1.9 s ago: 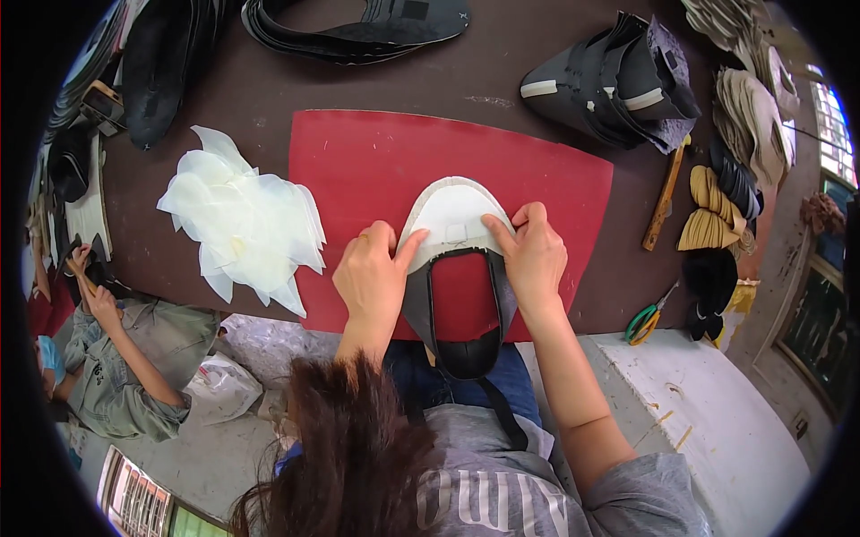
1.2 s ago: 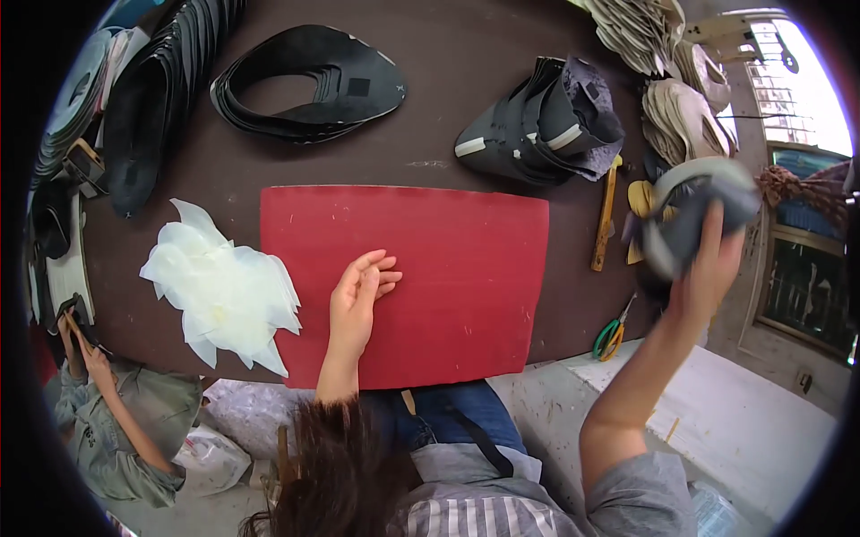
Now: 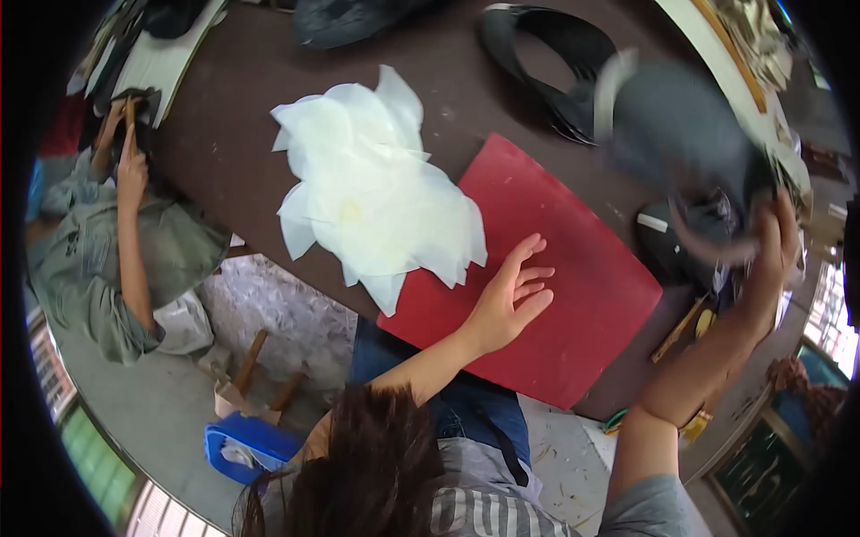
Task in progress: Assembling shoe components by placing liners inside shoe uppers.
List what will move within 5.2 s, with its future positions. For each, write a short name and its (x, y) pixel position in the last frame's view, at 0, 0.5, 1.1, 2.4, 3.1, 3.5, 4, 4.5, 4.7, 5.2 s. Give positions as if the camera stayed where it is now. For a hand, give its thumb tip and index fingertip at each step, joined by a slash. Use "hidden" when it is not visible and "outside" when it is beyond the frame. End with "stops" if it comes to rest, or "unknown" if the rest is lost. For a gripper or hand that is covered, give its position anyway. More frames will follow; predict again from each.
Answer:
black shoe upper with cream toe lining: (685, 150) (562, 316) (562, 316) (578, 305) (574, 304) (576, 304) (573, 306) (569, 311) (580, 312) (582, 302)
white toe liner: hidden hidden (346, 231) (622, 303) (606, 268) (608, 267) (605, 267) (599, 277) (611, 278) (615, 254)
left hand: (547, 297)/(542, 248) (350, 294)/(347, 272) (324, 239)/(324, 207) (588, 312)/(585, 293) (588, 257)/(577, 258) (590, 255)/(580, 258) (589, 253)/(577, 259) (577, 269)/(567, 261) (583, 279)/(580, 271) (573, 252)/(582, 246)
right hand: (754, 219)/(753, 190) (386, 241)/(379, 217) (345, 225)/(343, 210) (649, 313)/(646, 305) (614, 297)/(609, 297) (614, 297)/(610, 297) (610, 294)/(608, 298) (612, 305)/(616, 305) (625, 309)/(622, 306) (615, 350)/(611, 344)

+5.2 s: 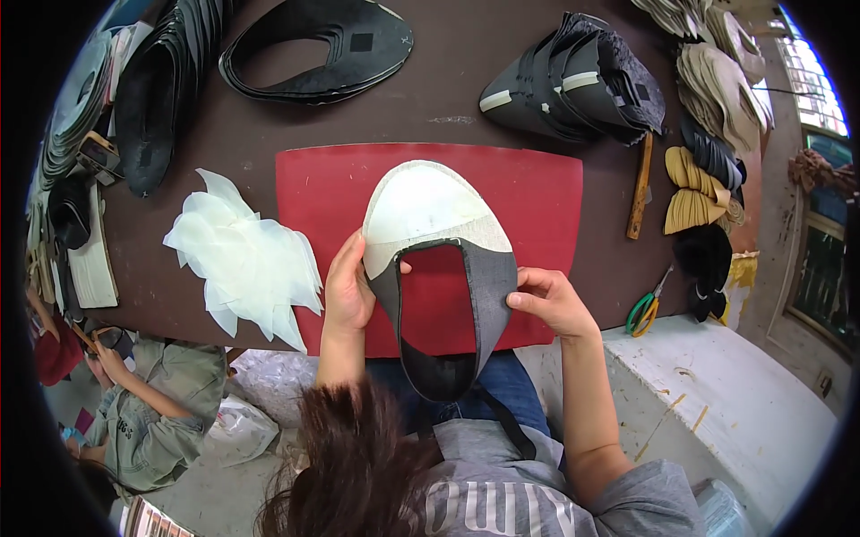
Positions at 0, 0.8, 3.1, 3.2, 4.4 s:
white toe liner: (425, 203) (426, 216) (426, 213) (425, 210) (478, 238)
left hand: (364, 239)/(383, 222) (400, 274)/(401, 238) (386, 267)/(390, 252) (385, 268)/(387, 253) (415, 298)/(426, 276)
right hand: (507, 298)/(499, 293) (479, 264)/(476, 243) (419, 243)/(421, 236) (427, 234)/(427, 229) (518, 288)/(512, 254)

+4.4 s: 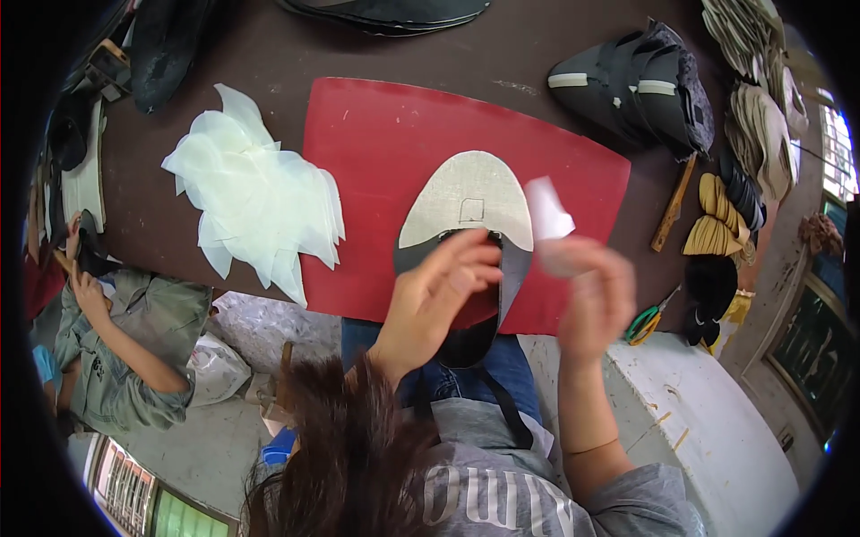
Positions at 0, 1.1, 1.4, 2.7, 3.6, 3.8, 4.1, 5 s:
black shoe upper with cream toe lining: (466, 248) (466, 248) (466, 248) (496, 229) (670, 86) (670, 86) hidden hidden
black shoe upper with cream toe lining: (390, 9) (390, 9) (390, 9) (390, 9) (390, 9) (390, 9) outside outside
white toe liner: (548, 212) (480, 182) (481, 183) (502, 165) hidden hidden hidden hidden
left hand: (464, 265)/(476, 241) (438, 190)/(437, 207) (440, 191)/(438, 209) (423, 187)/(443, 169) (414, 218)/(431, 205) (408, 229)/(422, 217) (400, 251)/(417, 242) (397, 251)/(413, 246)
right hand: (580, 275)/(584, 238) (525, 198)/(526, 196) (525, 199)/(526, 197) (578, 228)/(559, 234) (474, 3)/outside (383, 30)/(380, 13) outside (375, 10)/(373, 13)

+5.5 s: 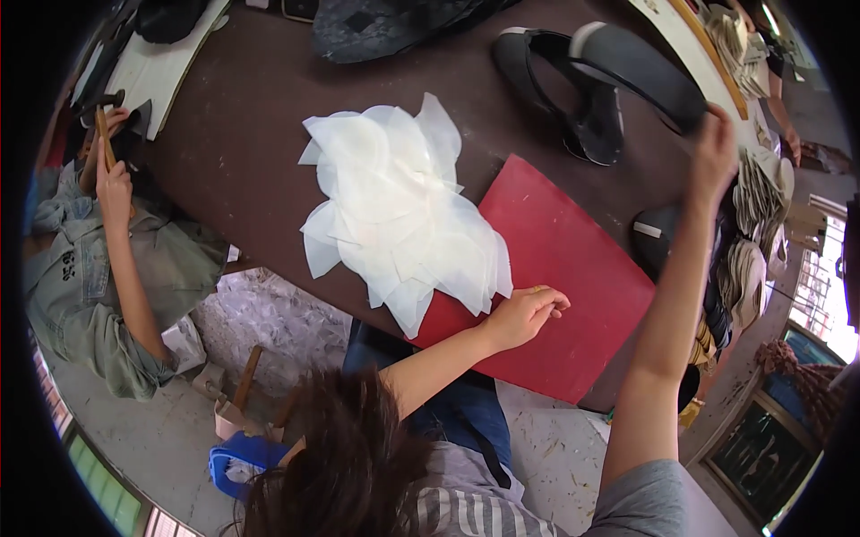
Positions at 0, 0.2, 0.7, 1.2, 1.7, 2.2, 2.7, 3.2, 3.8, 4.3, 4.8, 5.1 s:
black shoe upper with cream toe lining: (642, 78) (656, 276) (583, 300) (583, 300) (583, 300) (583, 300) (583, 300) (583, 310) (599, 311) (599, 311) (597, 312) (611, 324)
white toe liner: hidden hidden hidden hidden (347, 183) (405, 208) (647, 249) (629, 287) (611, 269) (611, 270) (604, 270) (620, 290)
left hand: (552, 308)/(564, 308) (503, 358)/(520, 352) (395, 272)/(397, 252) (332, 245)/(330, 224) (328, 204)/(322, 156) (345, 214)/(355, 169) (381, 212)/(393, 179) (593, 316)/(595, 300) (598, 269)/(585, 275) (598, 271)/(585, 279) (583, 269)/(570, 265) (604, 292)/(598, 289)
right hand: (709, 119)/(705, 109) (706, 216)/(692, 205) (387, 225)/(390, 205) (343, 181)/(345, 161) (350, 187)/(348, 174) (428, 226)/(430, 221) (682, 278)/(686, 263) (649, 307)/(646, 294) (625, 291)/(620, 290) (626, 289)/(622, 290) (623, 289)/(627, 292) (637, 303)/(635, 303)

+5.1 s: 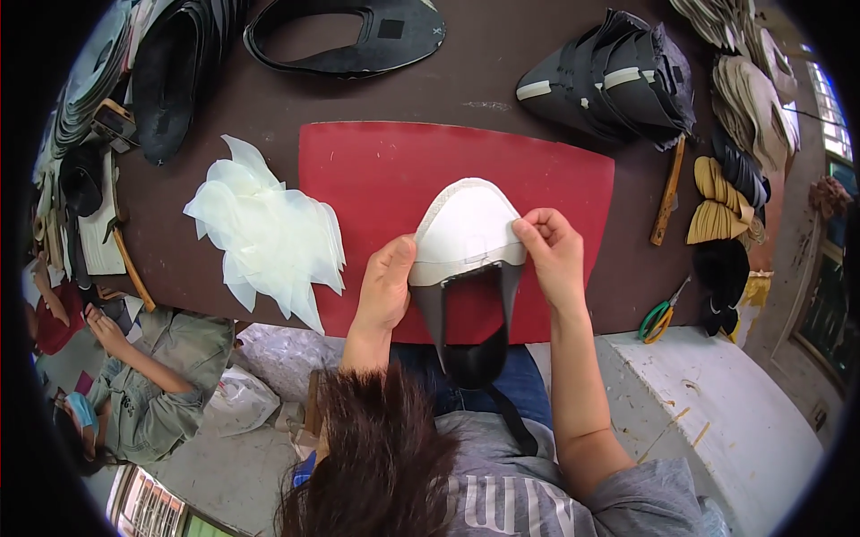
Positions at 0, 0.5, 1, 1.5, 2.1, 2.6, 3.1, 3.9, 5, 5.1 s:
black shoe upper with cream toe lining: (468, 275) (482, 230) (478, 269) (470, 279) (466, 254) (466, 254) (466, 254) (470, 258) (649, 79) (637, 82)
white toe liner: (468, 224) (451, 169) (468, 201) (466, 210) (469, 232) (459, 195) (461, 193) (464, 203) hidden hidden
left hand: (419, 245)/(432, 239) (390, 205)/(402, 183) (411, 239)/(420, 210) (426, 267)/(430, 232) (434, 264)/(451, 243) (426, 208)/(426, 223) (426, 207)/(425, 224) (425, 212)/(405, 212) (434, 219)/(445, 201) (429, 230)/(442, 215)
right hand: (517, 225)/(521, 223) (600, 280)/(584, 257) (540, 263)/(538, 234) (484, 224)/(481, 212) (490, 264)/(500, 236) (506, 205)/(506, 207) unknown

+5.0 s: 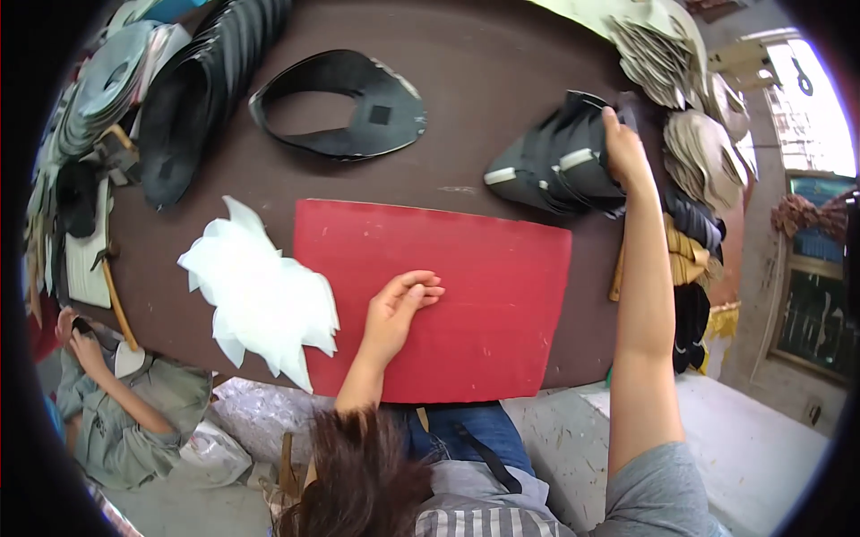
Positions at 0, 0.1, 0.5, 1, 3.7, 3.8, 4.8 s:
black shoe upper with cream toe lining: (349, 103) (349, 103) (328, 110) (431, 317) (450, 304) (450, 304) (450, 312)
white toe liner: hidden hidden hidden hidden (164, 396) (153, 400) (564, 255)
pile of white liners: (259, 293) (259, 293) (259, 293) (259, 293) (244, 322) (250, 321) (255, 300)
left hand: (418, 287)/(427, 272) (413, 297)/(424, 283) (409, 312)/(418, 305) (284, 395)/(277, 384) (159, 434)/(155, 425) (155, 440)/(151, 431) (453, 328)/(449, 301)
right hand: (608, 112)/(622, 134) (535, 104)/(564, 109) (384, 104)/(377, 97) (310, 278)/(293, 265) (204, 326)/(202, 324) (210, 323)/(207, 320) (596, 276)/(592, 260)

